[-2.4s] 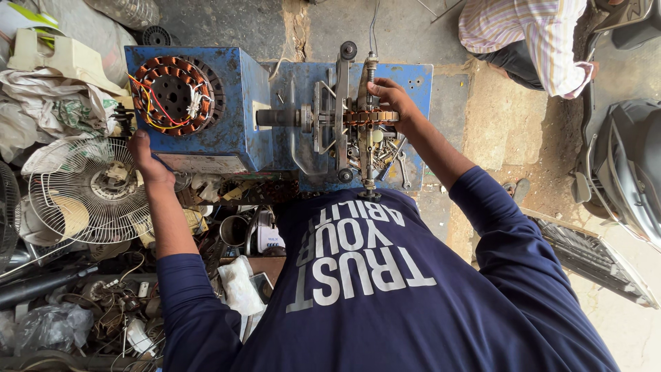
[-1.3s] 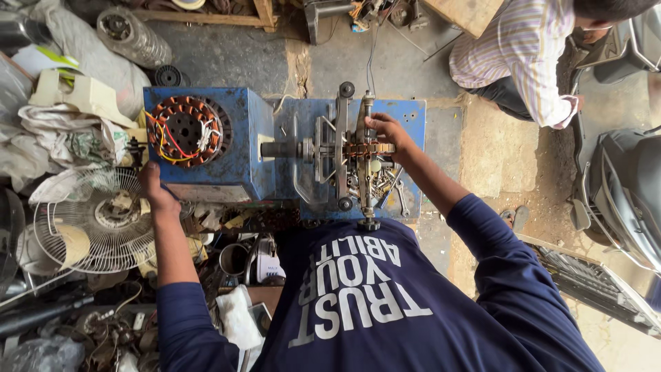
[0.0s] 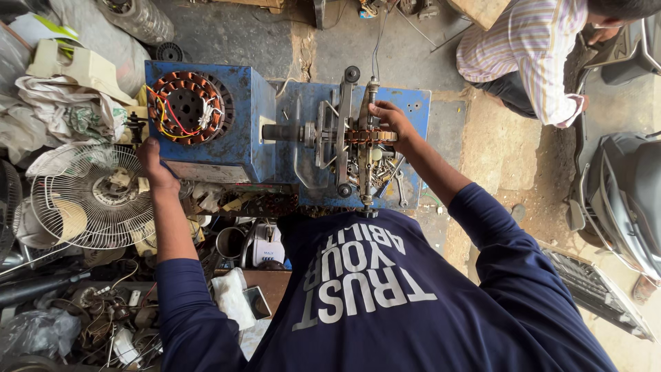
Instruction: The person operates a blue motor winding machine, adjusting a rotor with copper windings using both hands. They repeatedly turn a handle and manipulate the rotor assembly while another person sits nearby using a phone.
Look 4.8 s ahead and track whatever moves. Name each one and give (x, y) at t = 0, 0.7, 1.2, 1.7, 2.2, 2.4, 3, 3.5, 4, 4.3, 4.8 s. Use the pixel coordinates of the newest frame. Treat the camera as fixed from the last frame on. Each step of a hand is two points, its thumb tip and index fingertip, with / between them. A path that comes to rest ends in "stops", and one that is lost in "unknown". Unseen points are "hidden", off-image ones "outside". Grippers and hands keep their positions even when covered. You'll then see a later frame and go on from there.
left hand: (151, 142)/(157, 146) (151, 145)/(153, 135) (151, 144)/(150, 134) (152, 143)/(150, 135) (154, 144)/(149, 135) (154, 144)/(151, 134) (152, 144)/(157, 133) (151, 145)/(161, 137) (151, 144)/(150, 135) stops

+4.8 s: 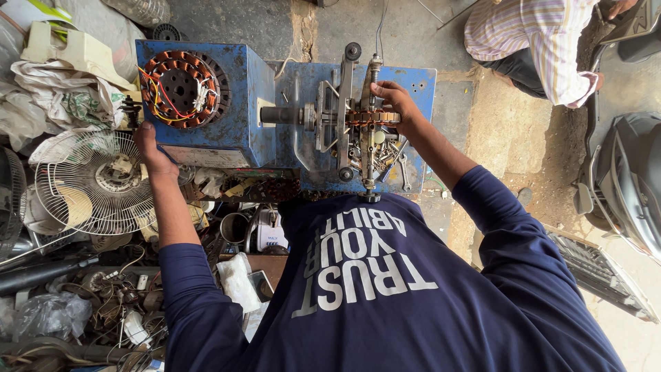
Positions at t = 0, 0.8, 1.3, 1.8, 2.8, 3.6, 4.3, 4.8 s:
left hand: (148, 127)/(147, 118) (148, 124)/(149, 117) (142, 127)/(137, 117) (258, 140)/(253, 140) (363, 88)/(364, 90) (377, 97)/(376, 91) (375, 93)/(367, 90) (376, 96)/(366, 92)
right hand: (372, 84)/(375, 84) (374, 84)/(376, 84) (395, 104)/(405, 95) (356, 136)/(368, 117) (399, 108)/(396, 95) (386, 108)/(391, 97) (369, 116)/(387, 100) (373, 116)/(376, 110)

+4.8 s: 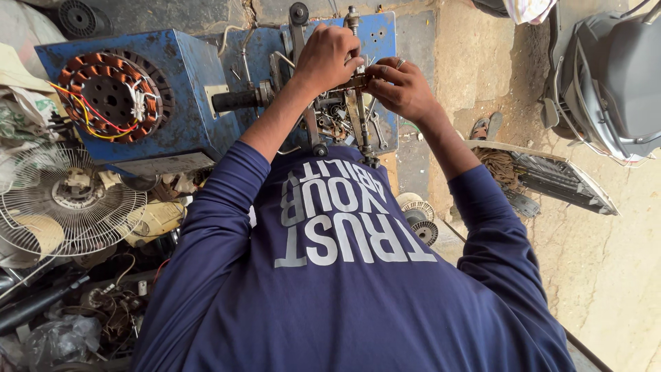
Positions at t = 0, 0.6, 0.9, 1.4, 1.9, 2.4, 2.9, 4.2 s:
left hand: (362, 60)/(350, 59) (360, 88)/(372, 50) (364, 86)/(372, 44) (364, 88)/(370, 47) (363, 90)/(368, 52) (361, 86)/(372, 51) (361, 89)/(370, 44) (364, 93)/(368, 50)

